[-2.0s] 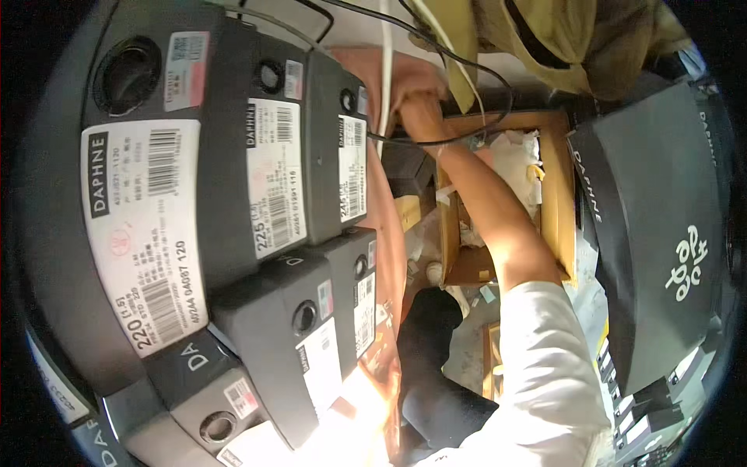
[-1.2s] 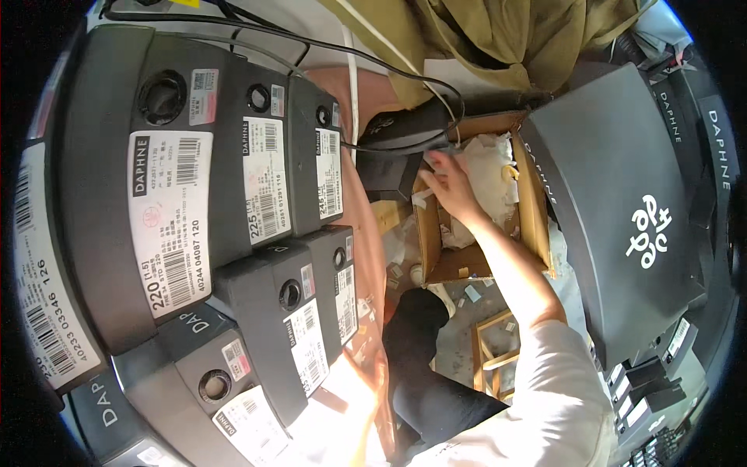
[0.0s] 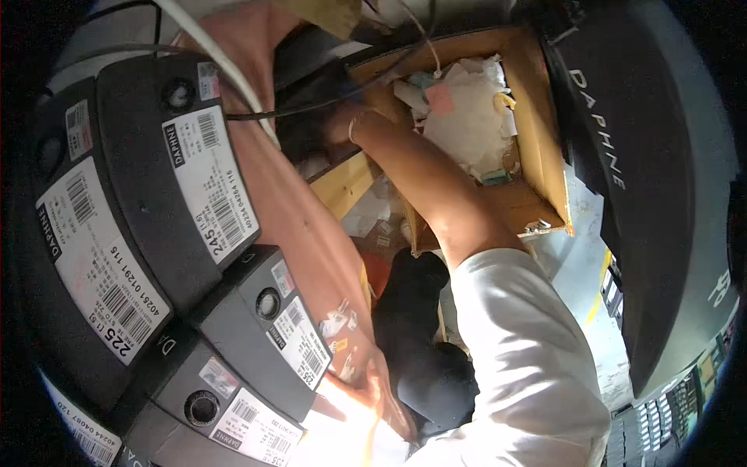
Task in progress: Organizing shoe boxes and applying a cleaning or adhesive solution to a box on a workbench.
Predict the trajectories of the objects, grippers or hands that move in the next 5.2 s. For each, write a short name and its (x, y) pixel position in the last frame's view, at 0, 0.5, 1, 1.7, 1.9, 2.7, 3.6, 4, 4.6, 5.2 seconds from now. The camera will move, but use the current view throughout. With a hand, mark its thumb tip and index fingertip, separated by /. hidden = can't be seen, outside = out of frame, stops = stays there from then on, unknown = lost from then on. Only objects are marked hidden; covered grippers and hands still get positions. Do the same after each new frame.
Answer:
dark gray shoe box lid with white logo: (313, 123) (317, 120) (399, 193) outside outside outside (364, 454) (366, 455) outside outside
dark gray shoe box lid with white interior: hidden hidden hidden (288, 437) (288, 437) (288, 437) (288, 437) (287, 380) (290, 399) outside
left hand: (375, 362)/(315, 366) (377, 356)/(316, 354) (384, 343)/(317, 331) outside/(385, 466) outside outside (386, 447)/(384, 438) (386, 448)/(374, 446) (322, 397)/(325, 375) outside
right hand: (322, 132)/(318, 121) (287, 111)/(310, 105) (482, 91)/(463, 85) outside outside outside (356, 430)/(348, 423) (336, 372)/(333, 341) (323, 382)/(328, 368) outside

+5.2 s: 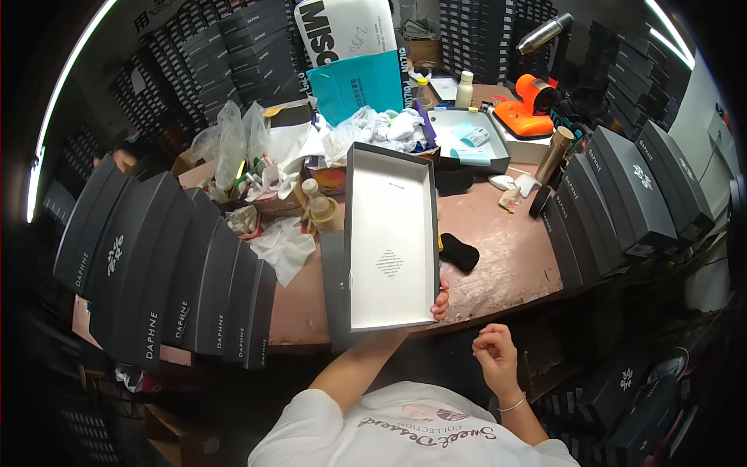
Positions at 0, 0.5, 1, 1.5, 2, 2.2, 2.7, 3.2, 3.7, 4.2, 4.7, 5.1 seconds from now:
dark gray shoe box lid with white logo: (336, 286) (336, 286) (336, 286) (336, 286) (336, 286) (336, 286) (336, 286) (336, 286) (336, 286) (336, 286) (330, 316) (255, 347)
dark gray shoe box lid with white interior: (392, 239) (408, 267) (428, 283) (417, 287) (442, 288) (444, 293) (472, 293) (473, 287) (485, 301) (512, 285) (467, 300) (414, 277)
dark gray shoe box base with white tissue paper: hidden hidden hidden hidden hidden hidden hidden hidden hidden hidden (377, 345) (321, 311)
left hand: (413, 271)/(445, 282) (431, 305)/(462, 321) (443, 321)/(473, 341) (433, 320)/(468, 337) (441, 320)/(470, 337) (436, 323)/(459, 339) (437, 323)/(459, 327) (445, 330)/(442, 321) (462, 344)/(455, 332) (346, 328)/(319, 312) (323, 328)/(340, 325) (287, 378)/(331, 355)
right hand: (472, 348)/(475, 341) (492, 349)/(490, 360) (568, 329)/(572, 322) (573, 328)/(574, 326) (534, 315)/(529, 310) (468, 336)/(457, 318) (509, 317)/(498, 322) (513, 343)/(511, 325) (523, 355)/(521, 339) (525, 353)/(533, 328) (502, 350)/(508, 324) (408, 340)/(412, 315)

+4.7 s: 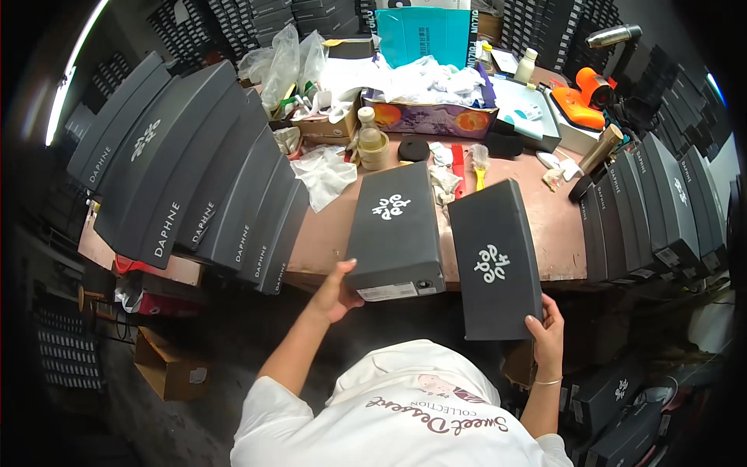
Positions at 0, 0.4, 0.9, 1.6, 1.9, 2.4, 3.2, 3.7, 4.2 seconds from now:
dark gray shoe box lid with white logo: (396, 222) (309, 215) (403, 245) (592, 274) (580, 271) (553, 274) (700, 174) hidden (725, 174)
dark gray shoe box lid with white interior: (495, 263) (446, 229) (425, 235) (425, 235) (425, 235) (425, 235) (425, 235) (419, 222) (420, 232)
dark gray shoe box base with white tissue paper: (399, 290) (351, 242) (441, 263) (549, 287) (530, 286) (515, 274) (635, 239) (720, 186) (713, 180)
left hand: (351, 259)/(367, 261) (303, 307)/(356, 289) (358, 334)/(363, 283) (482, 392)/(509, 360) (479, 384)/(503, 350) (470, 326)/(475, 282) (656, 176)/(670, 183) (475, 293)/(482, 274) (410, 301)/(413, 292)
right hand: (527, 317)/(535, 292) (434, 289)/(445, 263) (462, 274)/(452, 248) (545, 296)/(517, 277) (539, 299)/(505, 280) (533, 297)/(511, 280) (673, 265)/(715, 268) unknown

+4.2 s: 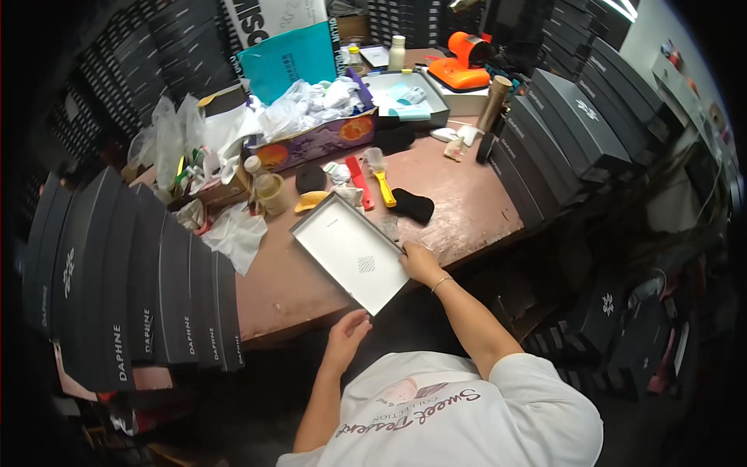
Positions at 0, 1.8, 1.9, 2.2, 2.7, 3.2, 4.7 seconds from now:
gray Daphne shoe box with wrinkled taped end: (88, 278) (88, 278) (88, 278) (88, 278) (139, 305) (351, 298) (391, 298)
left hand: (366, 322)/(365, 312) (375, 336)/(369, 335) (374, 334)/(368, 333) (371, 327)/(366, 322) (182, 387)/(192, 344) (319, 360)/(298, 304) (341, 339)/(348, 335)
right hand: (399, 257)/(405, 252) (471, 285)/(472, 287) (461, 283)/(461, 284) (256, 342)/(183, 324) (232, 376)/(189, 414) (379, 319)/(366, 294) (464, 253)/(452, 258)

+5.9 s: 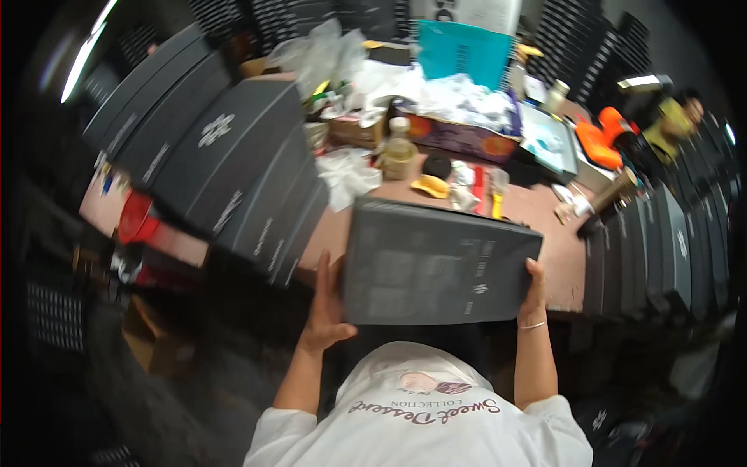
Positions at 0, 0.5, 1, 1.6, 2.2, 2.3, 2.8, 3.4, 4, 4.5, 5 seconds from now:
gray Daphne shoe box with wrinkled taped end: (438, 263) (447, 275) (449, 302) (476, 338) (524, 187) (543, 167) (586, 112) (586, 112) (584, 102) stops
left hand: (365, 331)/(331, 250) (442, 354)/(379, 274) (370, 339)/(363, 280) (434, 363)/(472, 289) (525, 212)/(518, 123) (534, 188)/(541, 103) (575, 128)/(577, 80) (573, 125)/(572, 81) (582, 107)/(577, 66) stops
right hand: (530, 261)/(507, 242) (501, 286)/(479, 273) (518, 299)/(506, 284) (473, 378)/(516, 329) (582, 202)/(581, 195) (588, 178)/(586, 175) (583, 145)/(589, 147) stops

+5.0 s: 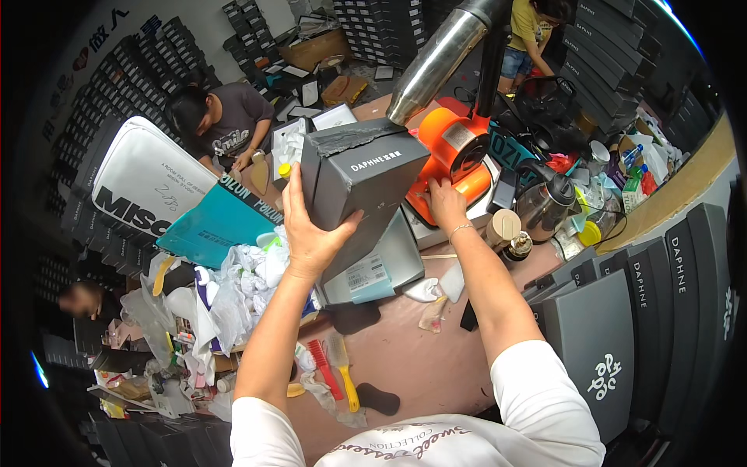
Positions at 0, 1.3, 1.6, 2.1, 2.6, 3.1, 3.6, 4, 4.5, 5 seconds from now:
gray Daphne shoe box with wrinkled taped end: (362, 187) (377, 186) (379, 188) (376, 198) (372, 196) (376, 188) (383, 179) (374, 178) (364, 179) (355, 182)
left hand: (352, 214)/(295, 160) (372, 204)/(325, 144) (378, 205)/(336, 144) (386, 203)/(347, 142) (389, 199)/(349, 140) (387, 199)/(343, 138) (379, 200)/(329, 142) (371, 204)/(315, 149) (356, 216)/(296, 162) (350, 223)/(285, 170)

